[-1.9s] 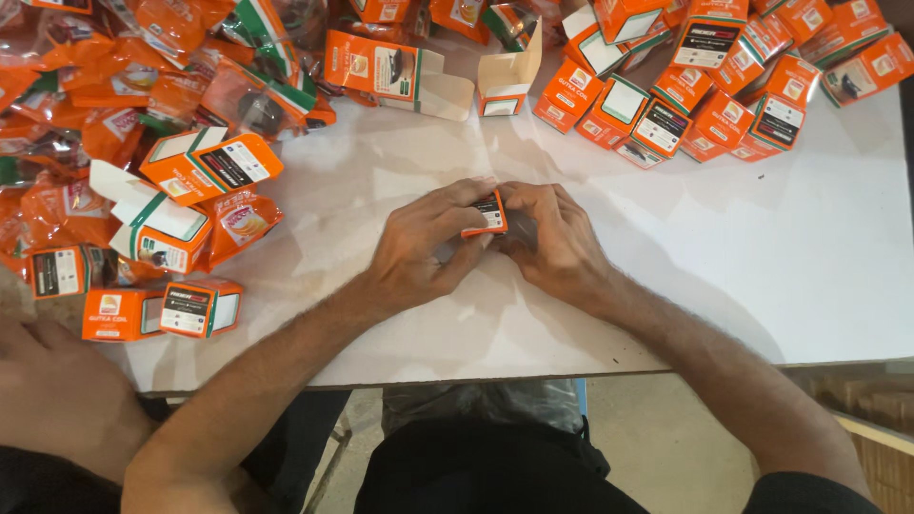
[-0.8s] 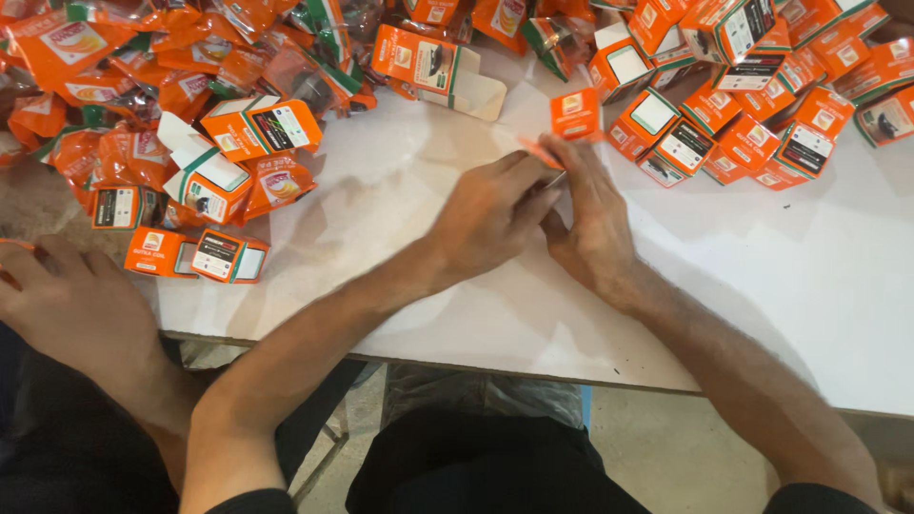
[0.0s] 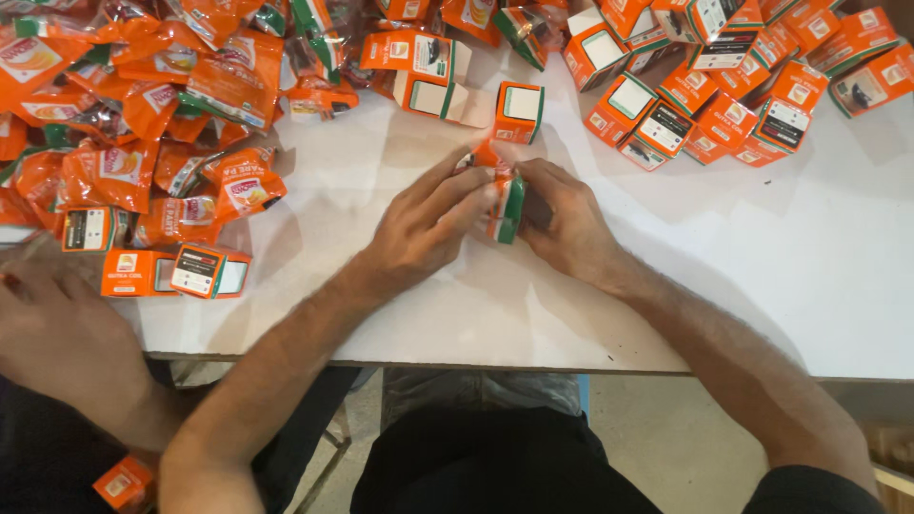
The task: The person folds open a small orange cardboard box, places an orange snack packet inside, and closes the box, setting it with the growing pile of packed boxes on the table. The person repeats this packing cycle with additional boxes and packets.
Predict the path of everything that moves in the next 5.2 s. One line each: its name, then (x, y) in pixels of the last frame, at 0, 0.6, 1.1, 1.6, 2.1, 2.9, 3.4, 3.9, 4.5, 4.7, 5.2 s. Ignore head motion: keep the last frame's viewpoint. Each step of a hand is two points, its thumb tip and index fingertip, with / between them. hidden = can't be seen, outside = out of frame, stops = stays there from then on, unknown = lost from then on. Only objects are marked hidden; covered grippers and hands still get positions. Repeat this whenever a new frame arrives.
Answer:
small orange cardboard box: (528, 204) (509, 204) (499, 212) (481, 192) (479, 197) (484, 199) (509, 178) hidden hidden hidden hidden
small orange cardboard box: (418, 69) (418, 69) (418, 69) (418, 69) (418, 69) (418, 69) (418, 69) (418, 69) (464, 107) (533, 170) (553, 194)
left hand: (468, 205)/(484, 196) (464, 215)/(478, 196) (485, 195)/(485, 178) (474, 175)/(477, 170) (464, 180)/(472, 185) (479, 221)/(481, 200) (480, 184)/(484, 136) (658, 98)/(618, 16) (441, 113)/(460, 65) (533, 206)/(531, 128) (546, 214)/(547, 153)
right hand: (511, 226)/(509, 170) (491, 225)/(498, 181) (500, 236)/(504, 175) (496, 233)/(509, 156) (490, 232)/(483, 177) (495, 232)/(513, 195) (504, 212)/(515, 137) (633, 131)/(661, 55) (504, 204)/(557, 123) (538, 170)/(534, 137) (526, 207)/(597, 124)

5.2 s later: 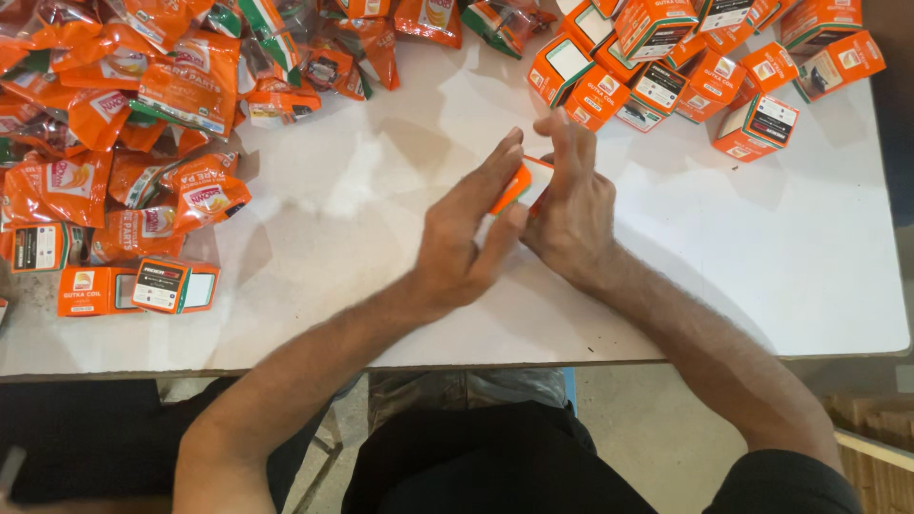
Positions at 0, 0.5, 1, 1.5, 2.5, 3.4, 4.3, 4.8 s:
small orange cardboard box: (523, 187) (517, 180) (506, 181) (470, 232) (479, 188) (461, 183) (469, 195) (465, 193)
orange and green plastic packet: (281, 101) (281, 101) (281, 101) (281, 101) (411, 184) hidden hidden hidden
left hand: (517, 207)/(514, 146) (508, 186)/(503, 173) (501, 189)/(523, 155) (482, 168)/(501, 160) (428, 192)/(414, 160) (457, 176)/(436, 157) (469, 218)/(468, 201) (465, 236)/(475, 209)
right hand: (499, 201)/(563, 115) (498, 206)/(550, 111) (483, 236)/(572, 124) (504, 204)/(488, 177) (485, 226)/(483, 170) (484, 224)/(475, 167) (490, 228)/(505, 184) (486, 231)/(484, 210)

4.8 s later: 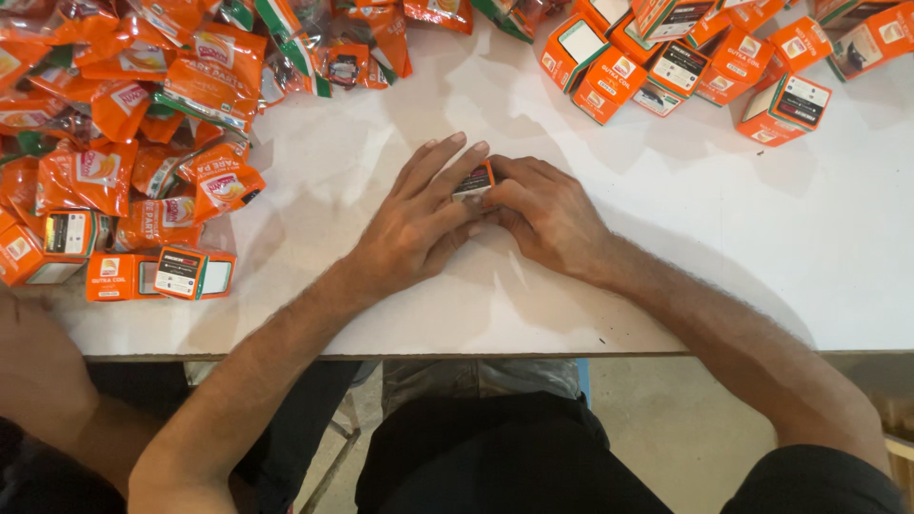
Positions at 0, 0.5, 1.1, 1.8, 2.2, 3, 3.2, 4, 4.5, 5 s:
small orange cardboard box: (474, 181) outside hidden hidden hidden hidden hidden hidden hidden hidden
small orange cardboard box: hidden hidden (571, 158) (504, 141) (486, 174) (471, 167) (473, 171) (473, 186) (470, 184) outside
orange and green plastic packet: hidden hidden hidden (383, 119) (481, 177) (481, 175) (469, 174) hidden hidden hidden
right hand: (496, 220)/(493, 198) (509, 179)/(537, 100) (619, 94)/(529, 131) (491, 197)/(517, 115) (485, 218)/(485, 160) (484, 211)/(496, 146) (485, 213)/(482, 168) (490, 212)/(511, 167) (482, 214)/(489, 185) (550, 116)/(588, 33)

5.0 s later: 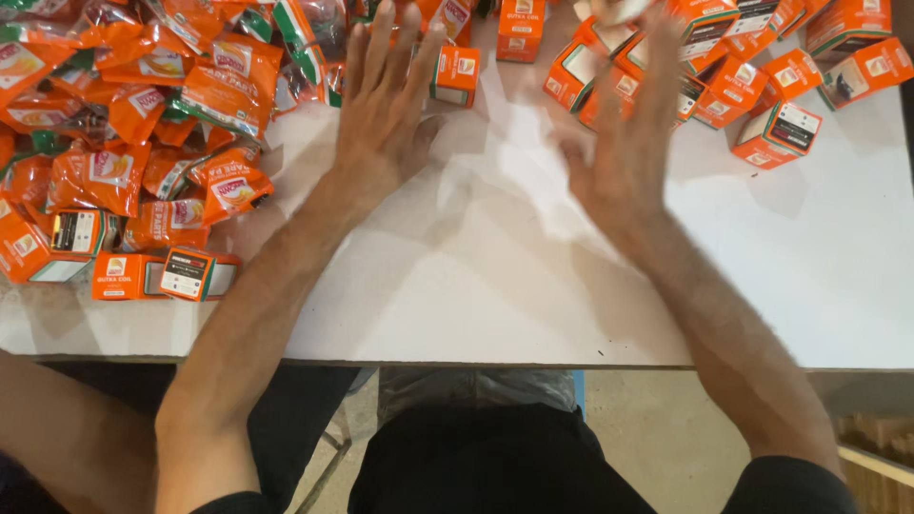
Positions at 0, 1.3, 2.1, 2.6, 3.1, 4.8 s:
small orange cardboard box: (450, 74) (501, 200) (489, 191) (473, 179) (472, 182) hidden
orange and green plastic packet: hidden (363, 101) (479, 188) (479, 183) (473, 183) hidden
left hand: (429, 117)/(429, 41) (413, 148)/(402, 103) (478, 197)/(482, 175) (470, 166)/(475, 159) (470, 177)/(477, 166) (614, 51)/(591, 33)
right hand: (555, 135)/(595, 58) (504, 227)/(490, 173) (494, 227)/(502, 159) (491, 216)/(503, 151) (496, 224)/(480, 183) (555, 145)/(575, 77)

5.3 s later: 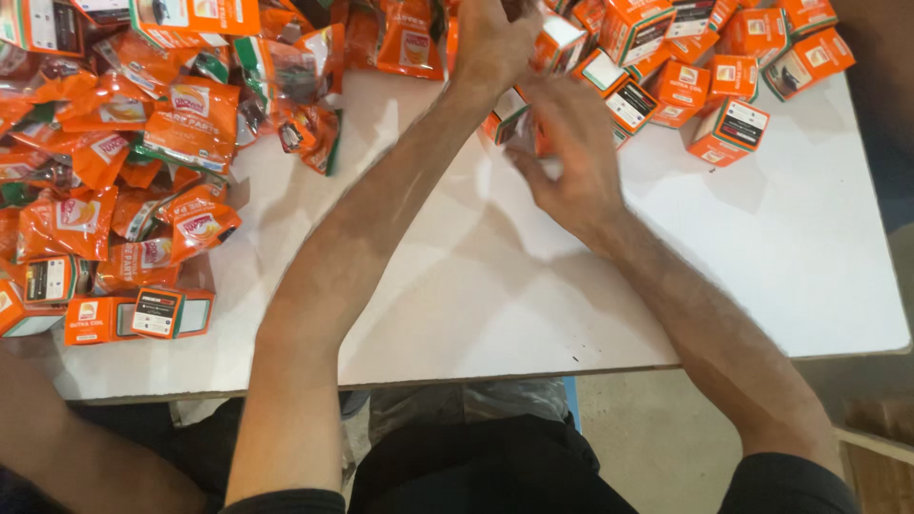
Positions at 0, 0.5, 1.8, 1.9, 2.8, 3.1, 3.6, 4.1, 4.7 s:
small orange cardboard box: (551, 43) (463, 185) (463, 209) (455, 206) (451, 205) (445, 208) (443, 204) hidden hidden
orange and green plastic packet: (311, 136) hidden (439, 198) (440, 204) hidden hidden hidden hidden hidden
orange and green plastic packet: hidden hidden (302, 109) (302, 109) (302, 109) (302, 109) (302, 109) (302, 109) (394, 142)
left hand: outside (370, 123)/(361, 91) (457, 208)/(451, 193) (451, 199)/(447, 184) (440, 207)/(442, 182) (440, 230)/(441, 204) (438, 256)/(444, 224) (299, 40)/(295, 37) (379, 177)/(387, 138)
right hand: (511, 157)/(535, 90) (471, 224)/(478, 154) (461, 243)/(458, 183) (462, 242)/(458, 185) (462, 235)/(452, 195) (462, 231)/(474, 200) (471, 235)/(458, 205) (451, 218)/(475, 126) (453, 230)/(456, 177)

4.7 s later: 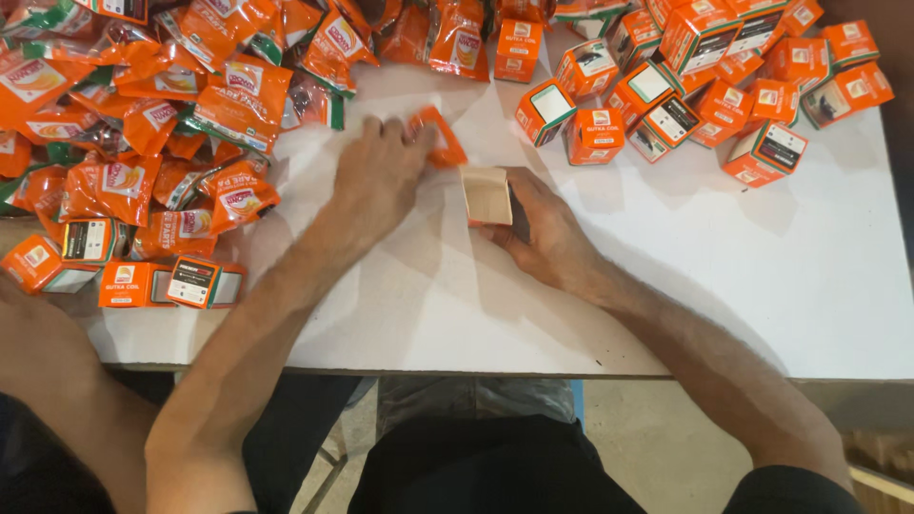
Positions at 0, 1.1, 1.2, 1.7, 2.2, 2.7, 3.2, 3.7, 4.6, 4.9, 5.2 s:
small orange cardboard box: (488, 198) (493, 199) (485, 195) (473, 201) (479, 206) (479, 209) (560, 78) hidden hidden hidden hidden
small orange cardboard box: hidden hidden hidden hidden hidden hidden hidden (431, 74) (485, 199) (504, 208) (499, 201)
orange and green plastic packet: (436, 138) (476, 186) (478, 193) (466, 199) hidden hidden hidden hidden hidden hidden hidden
orange and green plastic packet: (314, 103) (314, 103) (314, 103) (314, 103) (314, 103) (314, 103) (314, 103) (314, 103) (433, 177) (483, 204) (494, 197)
left hand: (412, 172)/(425, 135) (481, 185)/(464, 150) (477, 189)/(471, 162) (466, 199)/(484, 182) (467, 205)/(483, 183) (475, 233)/(478, 212) (428, 150)/(421, 104) (479, 100)/(456, 63) (416, 194)/(417, 184) (476, 231)/(481, 206) (475, 199)/(462, 169)
right hand: (484, 231)/(493, 178) (488, 235)/(488, 187) (487, 240)/(489, 188) (484, 238)/(488, 200) (478, 239)/(494, 202) (480, 237)/(503, 196) (533, 155)/(569, 106) (492, 209)/(551, 114) (482, 240)/(492, 192) (491, 233)/(489, 183) (489, 234)/(489, 187)

